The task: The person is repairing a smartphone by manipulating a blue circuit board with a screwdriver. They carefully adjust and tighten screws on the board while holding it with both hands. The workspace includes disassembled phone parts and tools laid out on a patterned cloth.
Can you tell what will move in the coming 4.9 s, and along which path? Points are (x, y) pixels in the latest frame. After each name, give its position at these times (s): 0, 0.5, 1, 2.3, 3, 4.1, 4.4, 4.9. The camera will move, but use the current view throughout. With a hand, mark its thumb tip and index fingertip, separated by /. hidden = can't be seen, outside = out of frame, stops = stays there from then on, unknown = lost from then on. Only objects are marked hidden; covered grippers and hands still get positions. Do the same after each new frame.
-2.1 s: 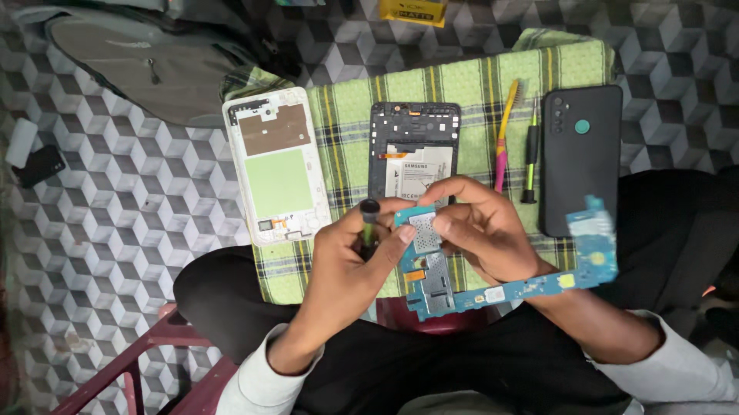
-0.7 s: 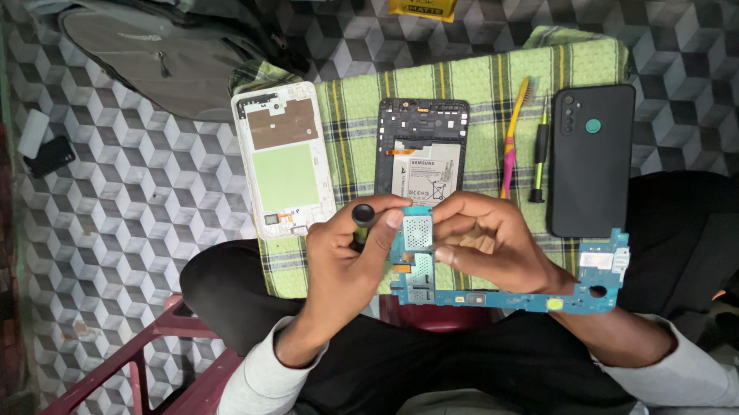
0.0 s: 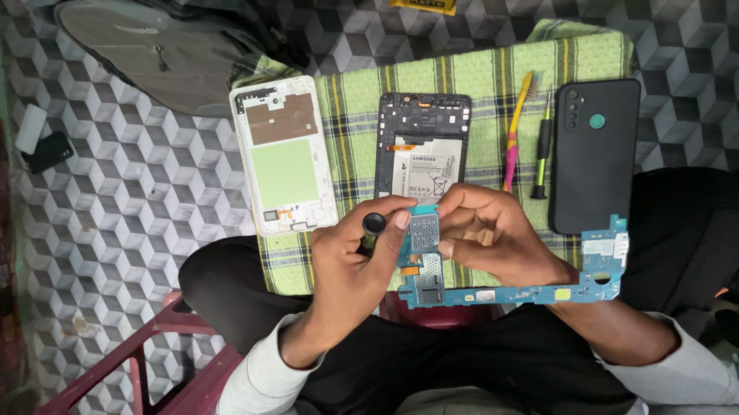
blue circuit board: (487, 295) (497, 296) (489, 295) (490, 277) (487, 282) (484, 317) stops
green and black screwdriver: (368, 240) (369, 240) (365, 235) (327, 256) (332, 265) (331, 260) (332, 246) (341, 196)
left hand: (404, 217)/(410, 202) (407, 217)/(416, 202) (403, 214)/(412, 199) (330, 271)/(342, 228) (334, 282)/(346, 247) (343, 270)/(346, 242) (340, 254)/(347, 229) (348, 195)/(357, 186)
right hand: (442, 249)/(437, 228) (442, 249)/(439, 226) (441, 246)/(436, 223) (447, 266)/(443, 251) (445, 273)/(443, 260) (463, 272)/(447, 251) (453, 271)/(437, 246) (444, 263)/(427, 238)

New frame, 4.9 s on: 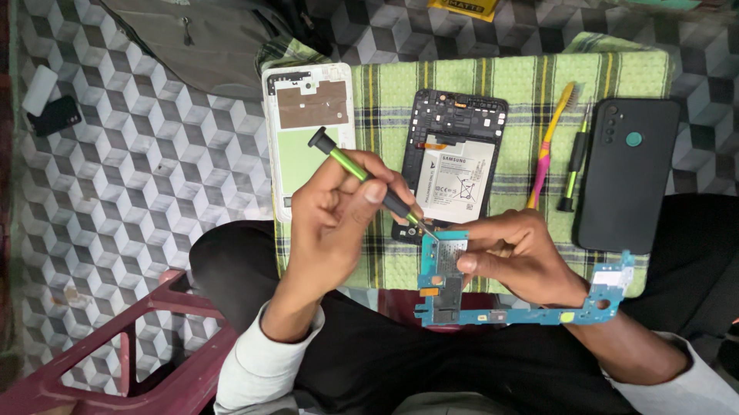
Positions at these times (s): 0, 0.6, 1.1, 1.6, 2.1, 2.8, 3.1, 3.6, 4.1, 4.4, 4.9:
blue circuit board: (498, 316) (496, 307) (492, 313) (527, 308) (536, 308) (538, 307) (535, 309) (532, 309) (537, 307) stops
green and black screwdriver: (374, 184) (369, 181) (369, 182) (380, 186) (383, 181) (373, 189) (370, 205) (374, 207) (383, 185) stops
left hand: (382, 184)/(390, 176) (372, 178)/(381, 170) (373, 182)/(384, 175) (383, 185)/(391, 177) (382, 179)/(395, 174) (367, 184)/(382, 181) (372, 209)/(381, 194) (377, 209)/(388, 196) (378, 184)/(394, 179) (380, 185)/(393, 179) (376, 175)/(393, 173)
right hand: (461, 262)/(445, 236) (471, 237)/(440, 227) (468, 238)/(419, 222) (489, 216)/(410, 255) (492, 217)/(407, 257) (500, 219)/(409, 252) (498, 223)/(405, 255) (496, 224)/(405, 256) (498, 222)/(406, 254) (494, 217)/(404, 251) (493, 217)/(402, 251)

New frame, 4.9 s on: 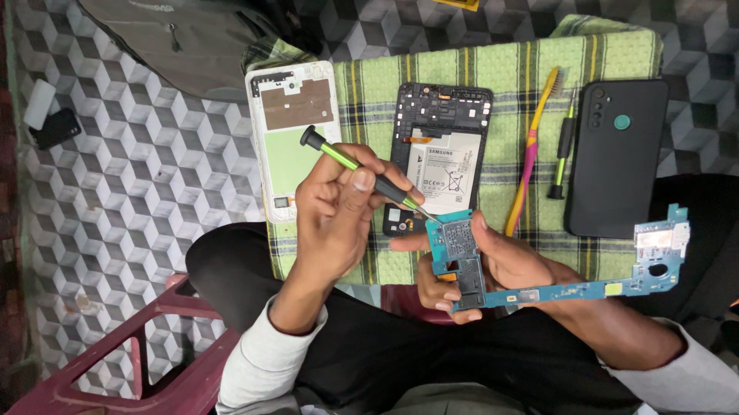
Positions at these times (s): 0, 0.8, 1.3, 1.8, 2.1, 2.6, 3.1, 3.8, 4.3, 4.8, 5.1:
blue circuit board: (529, 295) (527, 297) (532, 306) (535, 309) (544, 312) (547, 314) (542, 311) (529, 275) (560, 244) (609, 250) (652, 277)
green and black screwdriver: (371, 176) (373, 182) (336, 185) (345, 205) (357, 327) (347, 364) (369, 318) (340, 214) (431, 232) (503, 268) (562, 313)
left hand: (362, 172)/(380, 169) (358, 174)/(378, 174) (311, 178)/(337, 175) (330, 209)/(354, 201) (383, 328)/(392, 305) (412, 348)/(400, 328) (399, 338)/(426, 316) (328, 228)/(349, 194) (442, 245)/(438, 226) (525, 278)/(529, 250) (578, 331)/(577, 309)
right hand: (482, 209)/(395, 246) (485, 215)/(395, 254) (510, 272)/(410, 272) (504, 280)/(410, 286) (495, 292)/(419, 286) (495, 299)/(424, 300) (486, 301)/(416, 304) (505, 190)/(418, 225) (592, 135)/(491, 127) (702, 119)/(560, 106) outside/(665, 60)

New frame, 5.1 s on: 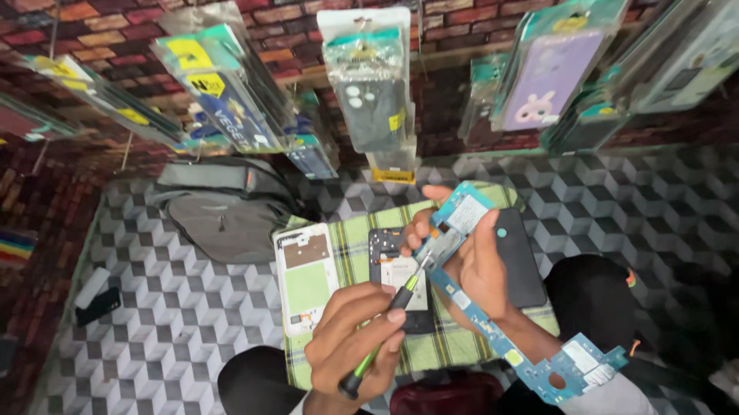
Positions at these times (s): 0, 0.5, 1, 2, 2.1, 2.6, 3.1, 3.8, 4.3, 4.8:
blue circuit board: (462, 300) (433, 322) (413, 317) (409, 314) (407, 315) (408, 315) (422, 310) (426, 283) (422, 286) (419, 285)
green and black screwdriver: (389, 316) (349, 286) (335, 286) (337, 287) (336, 284) (339, 287) (321, 295) (372, 327) (377, 326) (376, 321)
left hand: (402, 326)/(394, 311) (387, 300)/(372, 276) (372, 298)/(359, 283) (371, 297)/(358, 282) (371, 296)/(358, 281) (374, 295)/(357, 280) (323, 305)/(335, 273) (383, 329)/(385, 311) (388, 320)/(390, 302) (384, 316)/(387, 297)
right hand: (499, 212)/(428, 192) (455, 240)/(391, 231) (400, 279)/(385, 266) (400, 276)/(389, 272) (401, 274)/(388, 270) (398, 279)/(392, 279) (418, 258)/(406, 255) (428, 230)/(417, 207) (422, 233)/(397, 215) (420, 234)/(395, 217)

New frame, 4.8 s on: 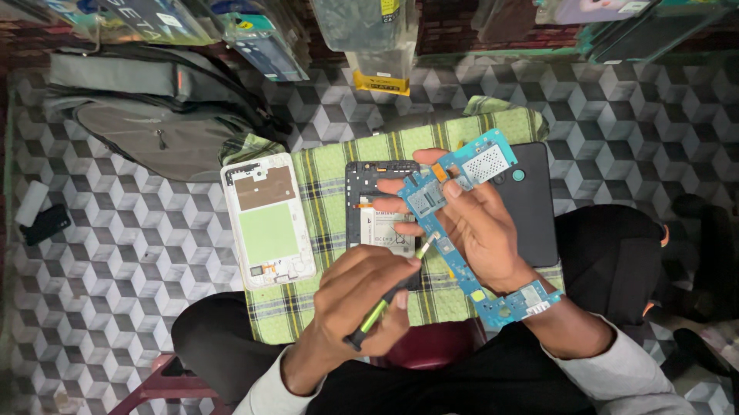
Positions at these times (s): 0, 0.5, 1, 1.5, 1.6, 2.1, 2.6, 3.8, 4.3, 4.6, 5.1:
green and black screwdriver: (391, 294) (381, 288) (379, 292) (377, 296) (377, 296) (379, 295) (384, 300) (378, 299) (389, 301) (397, 312) (382, 297)
right hand: (453, 180)/(417, 154) (450, 184)/(412, 159) (446, 193)/(410, 165) (447, 202)/(415, 170) (447, 204)/(415, 170) (445, 205)/(414, 171) (447, 202)/(416, 168) (443, 209)/(411, 173) (446, 202)/(414, 168) (461, 190)/(430, 151) (459, 184)/(424, 151)

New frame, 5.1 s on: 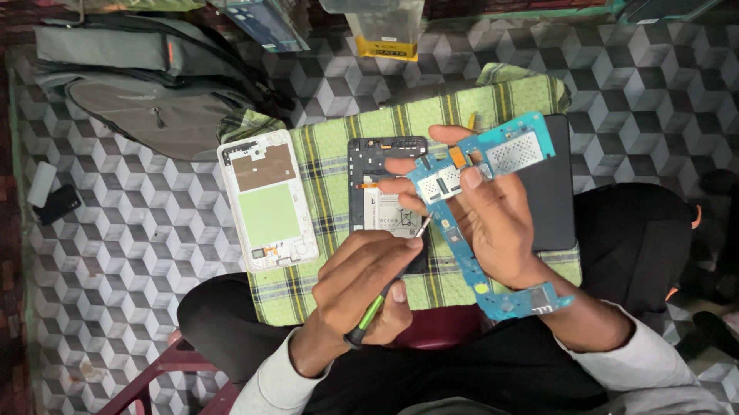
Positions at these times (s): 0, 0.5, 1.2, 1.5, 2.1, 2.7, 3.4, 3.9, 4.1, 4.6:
green and black screwdriver: (387, 287) (392, 295) (385, 294) (383, 292) (391, 304) (390, 306) (387, 313) (392, 295) stops
left hand: (401, 273)/(411, 240) (407, 280)/(423, 253) (399, 277)/(413, 253) (399, 267)/(413, 247) (416, 276)/(421, 258) (417, 275)/(424, 258) (411, 281)/(423, 264) (421, 272)/(417, 257) stops
right hand: (473, 165)/(433, 128) (467, 163)/(424, 134) (467, 163)/(422, 134) (461, 168)/(420, 137) (466, 181)/(425, 143) (460, 188)/(420, 150) (467, 183)/(424, 146) (461, 157)/(409, 138) stops

